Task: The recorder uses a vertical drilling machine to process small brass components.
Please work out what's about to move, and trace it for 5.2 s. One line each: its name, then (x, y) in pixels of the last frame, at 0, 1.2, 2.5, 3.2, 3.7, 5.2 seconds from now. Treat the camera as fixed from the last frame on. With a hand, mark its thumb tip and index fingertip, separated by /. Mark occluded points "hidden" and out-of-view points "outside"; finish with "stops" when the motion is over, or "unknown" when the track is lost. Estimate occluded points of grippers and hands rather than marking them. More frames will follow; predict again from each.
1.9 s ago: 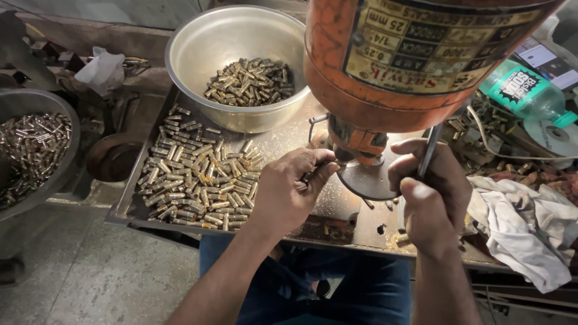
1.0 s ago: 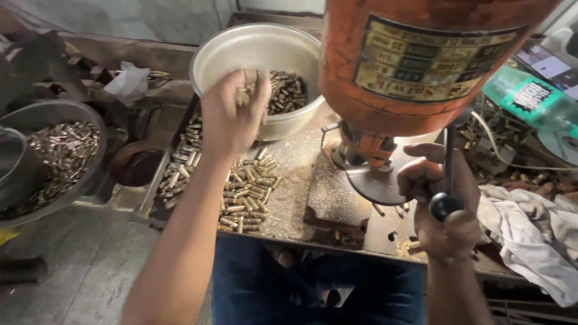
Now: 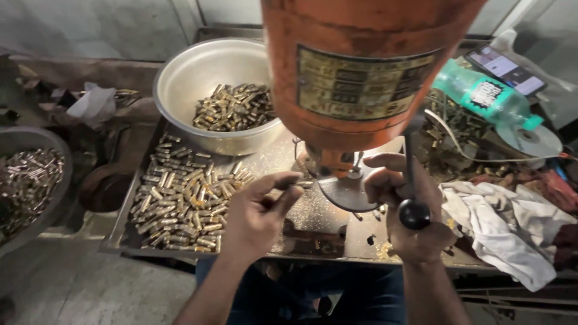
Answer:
drill feed lever with black ball knob: (412, 183) (407, 188) (411, 184) (405, 190) (396, 178) (434, 182)
small brass pin: (303, 184) (317, 182) hidden hidden hidden hidden
left hand: (300, 192)/(300, 177) (317, 186)/(312, 176) (285, 182)/(297, 176) (316, 187)/(313, 177) (316, 188)/(312, 178) (231, 198)/(222, 201)
right hand: (463, 237)/(376, 161) (416, 211)/(382, 159) (457, 240)/(382, 160) (421, 223)/(386, 163) (390, 203)/(390, 158) (479, 231)/(395, 168)

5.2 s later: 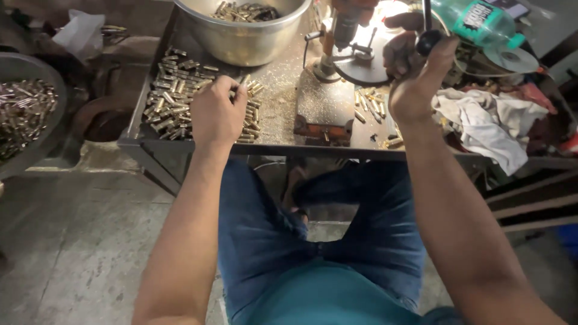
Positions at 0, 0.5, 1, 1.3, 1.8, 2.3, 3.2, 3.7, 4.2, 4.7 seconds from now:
drill feed lever with black ball knob: (427, 23) (427, 29) (450, 69) (428, 48) (411, 46) (410, 36) (402, 44) (389, 42) (384, 46) (395, 50)
small brass pin: hidden hidden hidden hidden hidden (264, 97) (315, 66) (319, 71) (318, 73) hidden
left hand: (245, 86)/(236, 91) (245, 79)/(236, 83) (265, 81)/(259, 75) (262, 84)/(258, 73) (252, 110)/(251, 113) (278, 98)/(273, 99) (309, 67)/(308, 64) (317, 74)/(310, 68) (316, 76)/(309, 71) (249, 100)/(245, 97)
right hand: (461, 43)/(393, 31) (461, 45)/(402, 37) (464, 60)/(421, 52) (449, 67)/(402, 50) (445, 54)/(387, 34) (440, 42)/(374, 49) (400, 34)/(383, 38) (388, 54)/(372, 27) (373, 68)/(369, 40) (419, 52)/(375, 64)

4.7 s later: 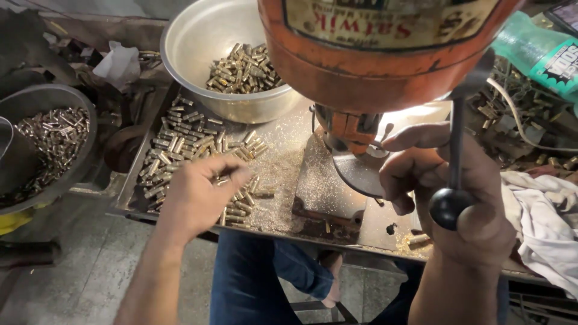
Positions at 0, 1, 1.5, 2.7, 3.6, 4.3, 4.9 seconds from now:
drill feed lever with black ball knob: (454, 167) (466, 164) (465, 166) (444, 144) (466, 165) (460, 162) (441, 139)
small brass pin: hidden hidden (294, 165) (340, 155) hidden hidden hidden
left hand: (246, 174)/(245, 166) (253, 191)/(244, 190) (285, 176)/(283, 171) (335, 164)/(335, 148) (277, 192)/(273, 190) (329, 157)/(329, 144) (333, 156)/(330, 143)
right hand: (499, 213)/(421, 163) (526, 229)/(402, 147) (532, 232)/(409, 150) (422, 189)/(419, 121) (497, 208)/(419, 121) (493, 208)/(409, 125) (420, 179)/(413, 119)

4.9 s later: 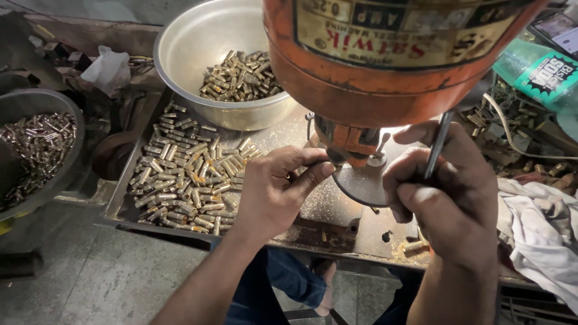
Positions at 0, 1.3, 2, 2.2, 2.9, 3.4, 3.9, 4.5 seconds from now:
drill feed lever with black ball knob: (434, 155) (458, 188) (458, 185) (455, 186) (438, 165) (456, 186) stops
left hand: (329, 169)/(326, 156) (237, 202)/(228, 204) (323, 181)/(323, 169) (329, 177)/(326, 163) (329, 176)/(326, 162) (242, 187)/(243, 182) (212, 210)/(213, 213) (225, 202)/(222, 197)
right hand: (416, 194)/(407, 135) (510, 248)/(399, 154) (556, 256)/(407, 149) (488, 237)/(406, 147) (417, 204)/(410, 128) (502, 242)/(395, 153) (502, 251)/(400, 152) (505, 248)/(399, 151)

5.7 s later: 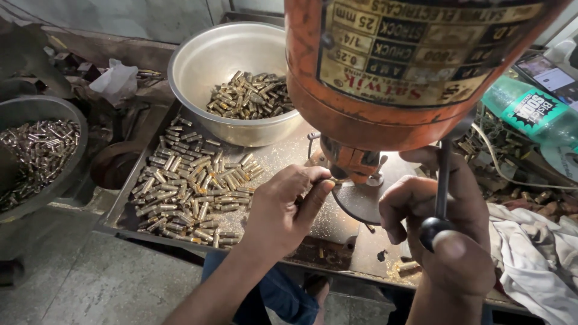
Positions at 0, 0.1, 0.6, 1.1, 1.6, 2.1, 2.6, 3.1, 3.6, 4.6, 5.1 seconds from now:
drill feed lever with black ball knob: (441, 199) (436, 191) (436, 187) (441, 194) (442, 198) (445, 189) (441, 184) (442, 184) (443, 183) (427, 173) (447, 186)
small brass pin: hidden hidden hidden hidden hidden (295, 176) (306, 170) (302, 170) (303, 167) (334, 175) (326, 170)
left hand: (329, 184)/(326, 174) (329, 185)/(326, 175) (329, 186)/(326, 175) (248, 172)/(246, 172) (259, 205)/(253, 200) (293, 183)/(293, 173) (300, 177)/(300, 165) (298, 177)/(298, 166) (299, 175)/(299, 163) (328, 180)/(327, 169) (319, 177)/(320, 165)
right hand: (450, 240)/(413, 146) (440, 230)/(412, 146) (417, 218)/(408, 152) (465, 236)/(401, 152) (468, 241)/(404, 157) (482, 227)/(403, 156) (462, 209)/(402, 149) (468, 210)/(400, 155) (468, 209)/(399, 149) (408, 203)/(400, 152) (476, 217)/(395, 157)

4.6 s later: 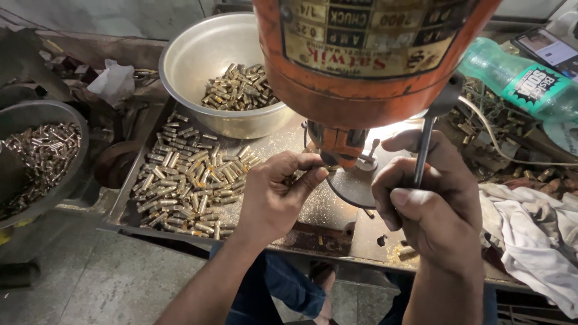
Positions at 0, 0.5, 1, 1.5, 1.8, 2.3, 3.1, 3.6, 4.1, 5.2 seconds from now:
drill feed lever with black ball knob: (421, 162) (440, 175) (437, 177) (428, 177) (434, 180) (441, 182) (429, 182) (418, 168) (428, 180) (432, 180)
small brass pin: hidden hidden hidden hidden hidden (261, 171) (325, 171) (326, 174) (283, 154) hidden
left hand: (323, 173)/(322, 162) (314, 170)/(315, 158) (240, 176)/(238, 172) (240, 184)/(236, 172) (247, 192)/(244, 190) (268, 180)/(268, 166) (321, 178)/(317, 166) (322, 180)/(321, 169) (276, 161)/(277, 156) (294, 180)/(295, 170)
right hand: (402, 194)/(394, 142) (468, 206)/(388, 147) (468, 209)/(387, 146) (453, 212)/(389, 147) (458, 213)/(397, 144) (482, 226)/(387, 152) (448, 216)/(399, 132) (400, 203)/(394, 140) (454, 220)/(393, 137) (475, 223)/(395, 137)

